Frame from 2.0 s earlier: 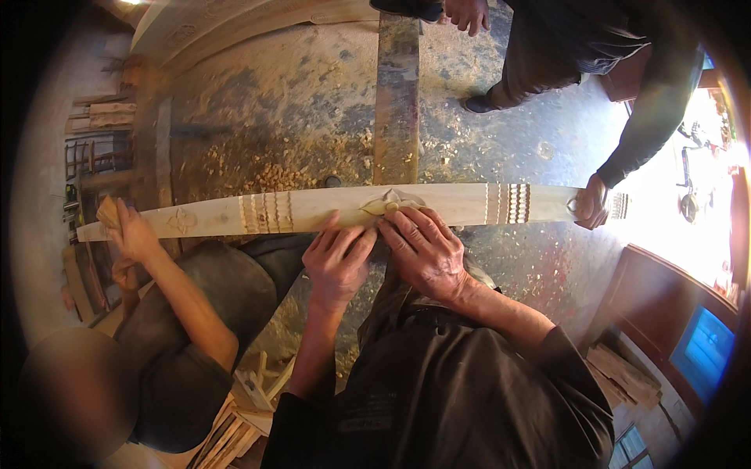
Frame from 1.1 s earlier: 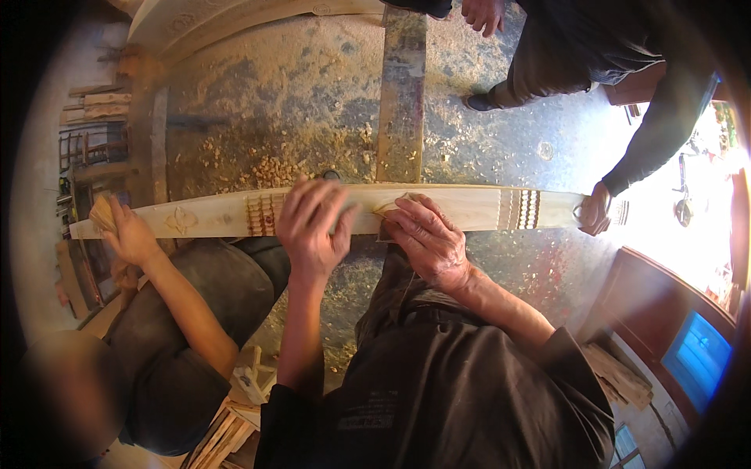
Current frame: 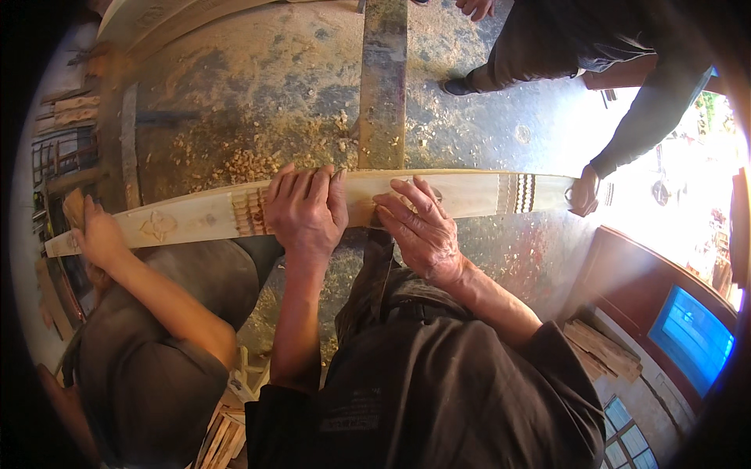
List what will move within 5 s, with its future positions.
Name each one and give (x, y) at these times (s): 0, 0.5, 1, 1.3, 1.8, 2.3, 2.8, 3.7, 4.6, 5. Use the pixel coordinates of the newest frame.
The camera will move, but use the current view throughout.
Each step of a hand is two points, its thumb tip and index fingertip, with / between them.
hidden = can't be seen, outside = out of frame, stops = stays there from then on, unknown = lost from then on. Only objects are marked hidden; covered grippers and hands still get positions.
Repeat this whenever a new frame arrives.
right hand: (400, 235)/(385, 213) (405, 237)/(390, 216) (405, 237)/(391, 217) (407, 238)/(390, 215) (400, 232)/(384, 216) (401, 232)/(387, 216) (404, 272)/(386, 249) (398, 231)/(387, 214) (399, 227)/(392, 214) (396, 228)/(385, 212)

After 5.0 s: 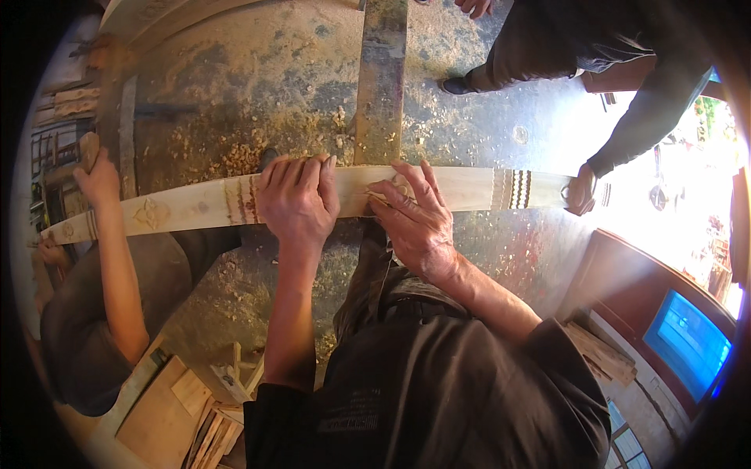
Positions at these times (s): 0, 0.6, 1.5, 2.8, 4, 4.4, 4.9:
right hand: (388, 222)/(377, 205) (385, 220)/(378, 205) (406, 238)/(399, 217) (394, 239)/(388, 213) (375, 234)/(372, 210) (381, 235)/(373, 210) (394, 233)/(386, 213)

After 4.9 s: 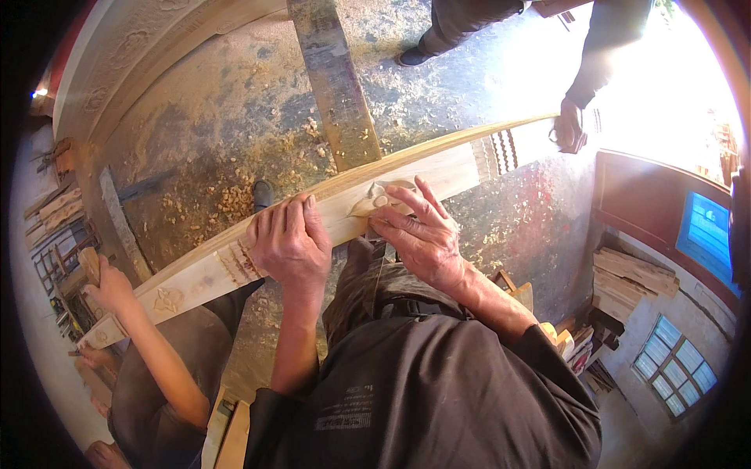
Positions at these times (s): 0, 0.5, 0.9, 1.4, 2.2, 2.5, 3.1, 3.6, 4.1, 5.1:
folded gray sandpaper: (372, 223) (372, 222) hidden hidden (341, 254) (333, 260) (331, 224) (300, 225) (313, 229) (352, 236)
left hand: (310, 195)/(304, 196) (309, 192)/(304, 193) (309, 191)/(303, 192) (308, 194)/(301, 192) (356, 252)/(339, 249) (309, 242)/(323, 244) (324, 220)/(326, 212) (311, 221)/(323, 212) (303, 233)/(324, 218) (338, 243)/(360, 225)
right hand: (393, 237)/(377, 222) (387, 236)/(373, 222) (387, 236)/(375, 223) (380, 261)/(367, 249) (360, 268)/(350, 242) (346, 289)/(333, 256) (450, 131)/(452, 127) (442, 137)/(445, 133) (445, 135)/(448, 132) (448, 136)/(450, 132)

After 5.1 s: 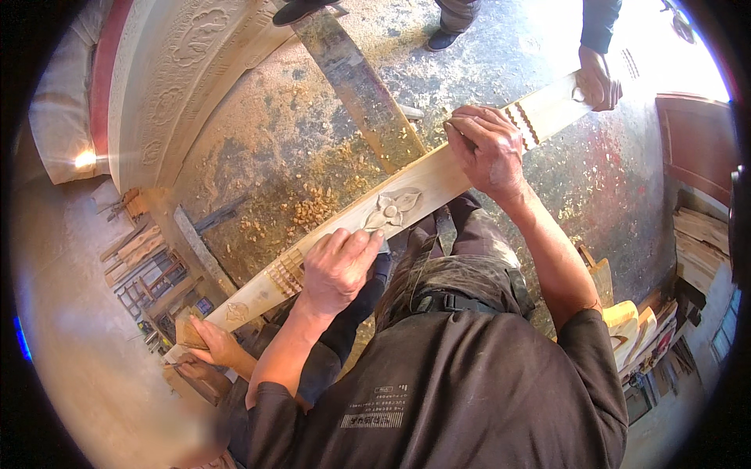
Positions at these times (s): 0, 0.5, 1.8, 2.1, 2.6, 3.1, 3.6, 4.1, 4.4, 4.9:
folded gray sandpaper: (377, 245) (386, 240) (344, 223) (347, 221) (340, 225) (352, 218) (353, 212) (348, 220) (347, 236) (356, 242)
left hand: (365, 253)/(381, 235) (374, 252)/(382, 235) (355, 217)/(349, 210) (352, 220)/(349, 210) (355, 219)/(348, 214) (367, 210)/(359, 207) (367, 208)/(360, 206) (365, 210)/(356, 209) (363, 209)/(356, 209) (373, 217)/(364, 215)

